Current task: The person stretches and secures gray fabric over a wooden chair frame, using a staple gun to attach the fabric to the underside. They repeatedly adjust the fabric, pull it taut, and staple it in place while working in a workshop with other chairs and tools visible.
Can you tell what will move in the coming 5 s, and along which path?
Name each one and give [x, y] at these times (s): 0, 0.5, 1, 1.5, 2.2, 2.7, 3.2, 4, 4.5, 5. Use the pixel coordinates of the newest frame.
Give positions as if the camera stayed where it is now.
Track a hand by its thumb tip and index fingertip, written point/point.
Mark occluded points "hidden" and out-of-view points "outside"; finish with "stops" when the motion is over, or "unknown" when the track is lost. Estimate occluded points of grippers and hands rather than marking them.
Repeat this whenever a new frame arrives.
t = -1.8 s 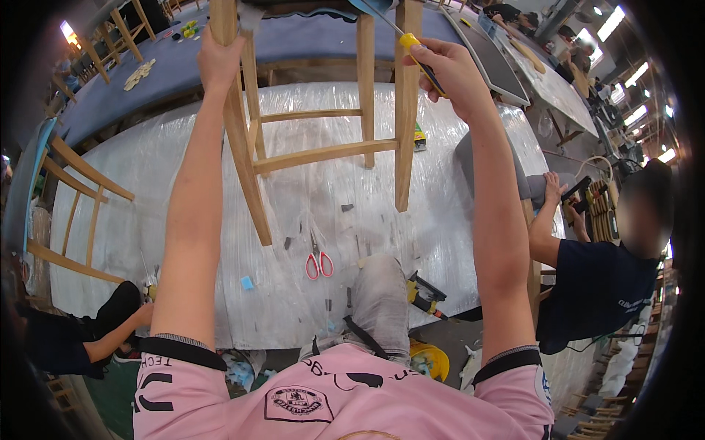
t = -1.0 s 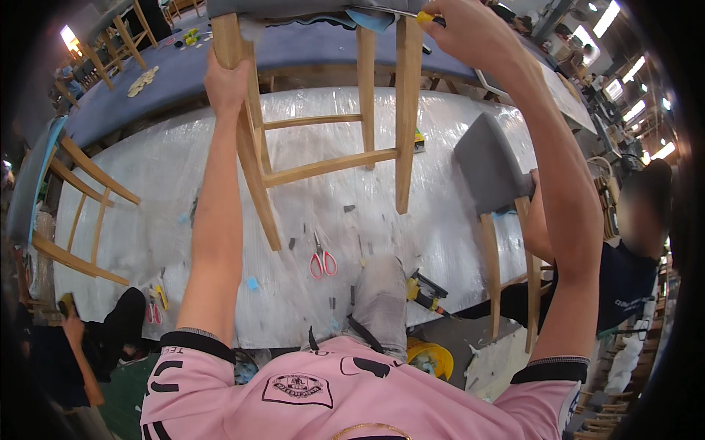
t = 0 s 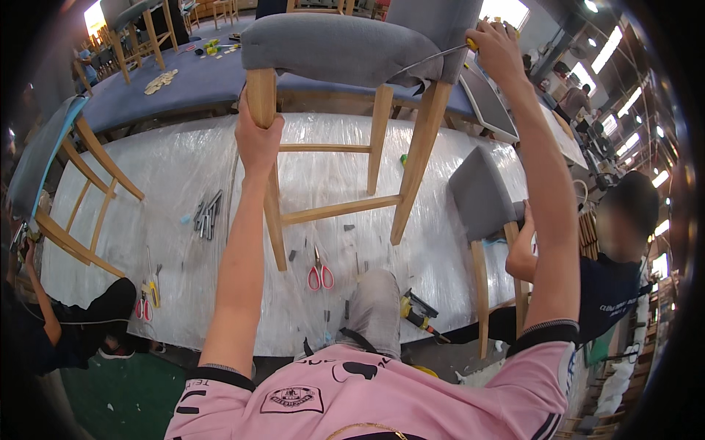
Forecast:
wooden chair with gray fabric: [347, 93] [354, 99] [348, 109] [353, 99] [342, 107] [335, 110] [356, 115] [360, 135] [342, 102] [352, 119]
yellow-handled screwdriver: [467, 45] [418, 272] hidden hidden hidden hidden hidden hidden hidden hidden
left hand: [278, 116]/[249, 88] [271, 124]/[240, 99] [270, 133]/[241, 112] [261, 111]/[233, 93] [264, 127]/[233, 105] [273, 138]/[239, 111] [268, 148]/[235, 123] [251, 170]/[217, 146] [286, 99]/[265, 48] [448, 81]/[430, 52]
right hand: [484, 46]/[470, 38] [405, 267]/[406, 268] [427, 163]/[411, 163] [419, 161]/[404, 163] [404, 96]/[407, 92] [395, 105]/[401, 102] [596, 279]/[601, 277] [429, 123]/[425, 136] [420, 105]/[416, 118] [424, 116]/[419, 124]

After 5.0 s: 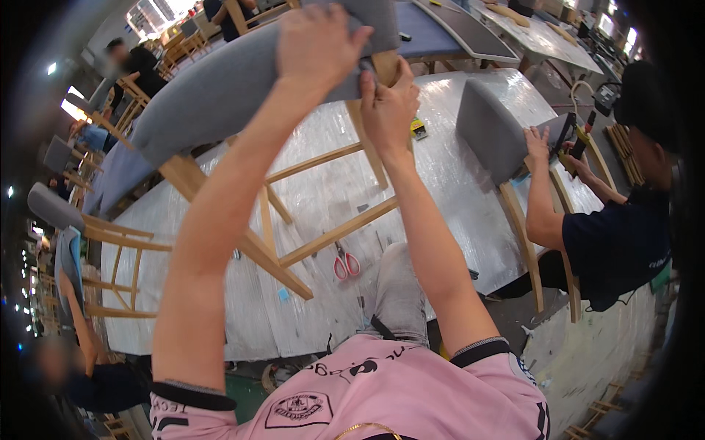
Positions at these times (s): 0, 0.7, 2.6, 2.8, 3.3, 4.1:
left hand: [364, 31]/[331, 13] [239, 51]/outside [345, 47]/[334, 12] [315, 28]/[306, 8] [344, 88]/[338, 33] [317, 72]/[308, 12]
right hand: [361, 78]/[368, 87] [358, 74]/[367, 88] [364, 84]/[380, 96] [351, 82]/[369, 99] [358, 85]/[372, 102] [352, 80]/[366, 96]

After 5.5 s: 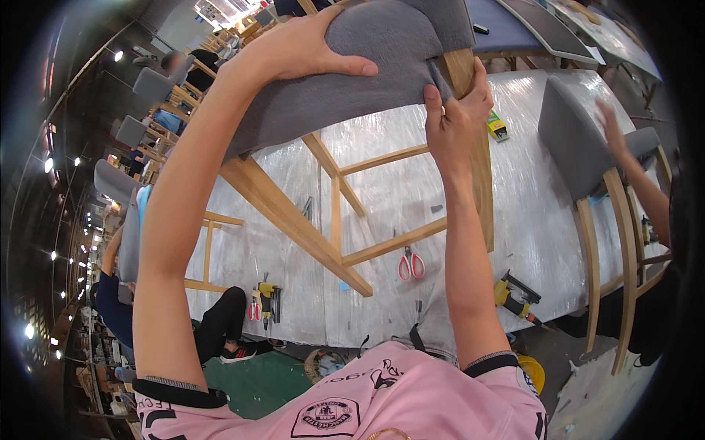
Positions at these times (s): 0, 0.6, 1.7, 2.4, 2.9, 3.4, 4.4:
wooden chair with gray fabric: [347, 119] [346, 102] [363, 119] [351, 148] [340, 132] [336, 137] [350, 134]
yellow and black pneumatic staple gun: [514, 297] [514, 297] [541, 267] [426, 199] [425, 174] [435, 164] [420, 193]
left hand: [367, 77]/[336, 10] [359, 74]/[358, 8] [375, 92]/[371, 17] [363, 96]/[384, 36] [360, 73]/[297, 4] [366, 111]/[356, 32] [251, 84]/[248, 79]
right hand: [421, 91]/[438, 108] [502, 209]/[491, 219] [541, 260]/[535, 238] [402, 192]/[414, 155] [399, 181]/[400, 159] [398, 180]/[398, 156] [392, 185]/[397, 164]

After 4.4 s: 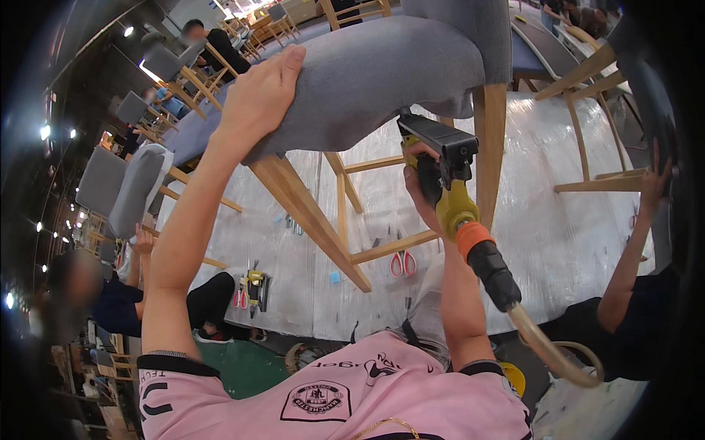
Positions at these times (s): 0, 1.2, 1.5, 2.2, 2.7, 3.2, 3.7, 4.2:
wooden chair with gray fabric: [380, 115] [394, 107] [379, 109] [383, 109] [381, 115] stops
yellow and black pneumatic staple gun: [441, 170] [469, 187] [468, 162] [463, 170] [442, 183] [467, 159] [444, 182] [430, 174]
left hand: [302, 54]/[291, 52] [408, 106]/[430, 49] [381, 73]/[344, 13] [397, 102]/[406, 34] [392, 115]/[407, 40] [375, 57]/[329, 25] [384, 111]/[392, 45] [378, 108]/[358, 22]
right hand: [413, 164]/[419, 146] [418, 183]/[434, 161] [424, 165]/[425, 144] [415, 174]/[424, 149] [426, 166]/[420, 135] [420, 165]/[421, 143] [419, 173]/[420, 135] [405, 171]/[408, 149]

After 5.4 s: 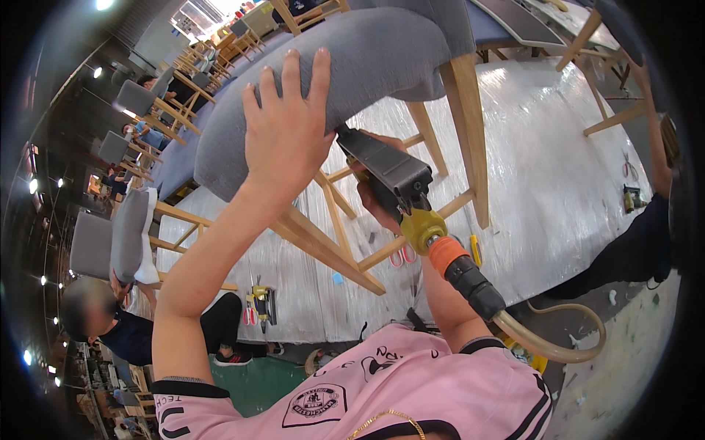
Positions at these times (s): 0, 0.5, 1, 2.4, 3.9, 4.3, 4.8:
wooden chair with gray fabric: [336, 121] [333, 113] [332, 122] [322, 125] [325, 128] [325, 120] [326, 119]
yellow and black pneumatic staple gun: [394, 185] [396, 166] [402, 174] [369, 190] [362, 190] [368, 170] [358, 181]
left hand: [321, 127]/[322, 49] [289, 113]/[251, 67] [316, 123]/[293, 54] [299, 130]/[298, 60] [281, 127]/[286, 69] [262, 147]/[244, 74] [283, 138]/[255, 77]
right hand: [371, 166]/[361, 139] [364, 174]/[365, 144] [357, 182]/[357, 154] [341, 188]/[341, 153] [329, 192]/[329, 162] [335, 183]/[334, 161] [323, 194]/[322, 153]

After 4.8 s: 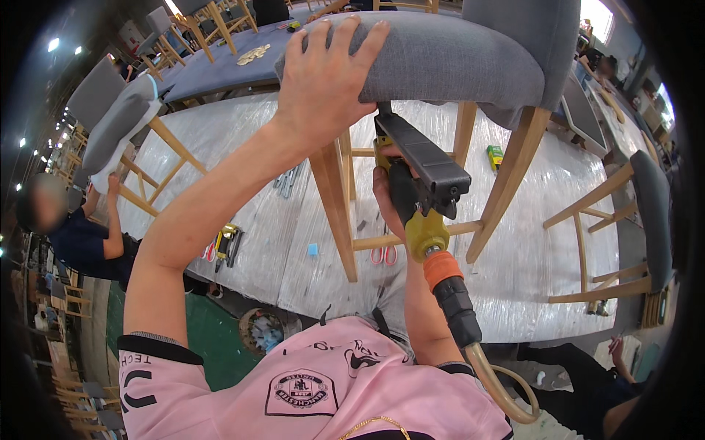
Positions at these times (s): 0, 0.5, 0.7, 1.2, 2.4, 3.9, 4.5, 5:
wooden chair with gray fabric: [424, 106] [426, 106] [425, 110] [421, 109] [423, 109] [440, 107] [444, 101] [437, 94]
yellow and black pneumatic staple gun: [419, 176] [426, 173] [423, 187] [409, 171] [400, 172] [516, 176] [518, 160] [512, 153]
left hand: [364, 98]/[388, 27] [340, 101]/[374, 28] [349, 100]/[373, 29] [351, 101]/[372, 32] [329, 96]/[374, 37] [492, 106]/[519, 56] [488, 94]/[507, 34] [481, 101]/[519, 54]
right hand: [379, 171]/[397, 132] [378, 174]/[388, 157] [371, 180]/[380, 163] [360, 175]/[367, 158] [359, 175]/[366, 153] [488, 166]/[507, 150] [492, 156]/[508, 140] [484, 153]/[500, 138]

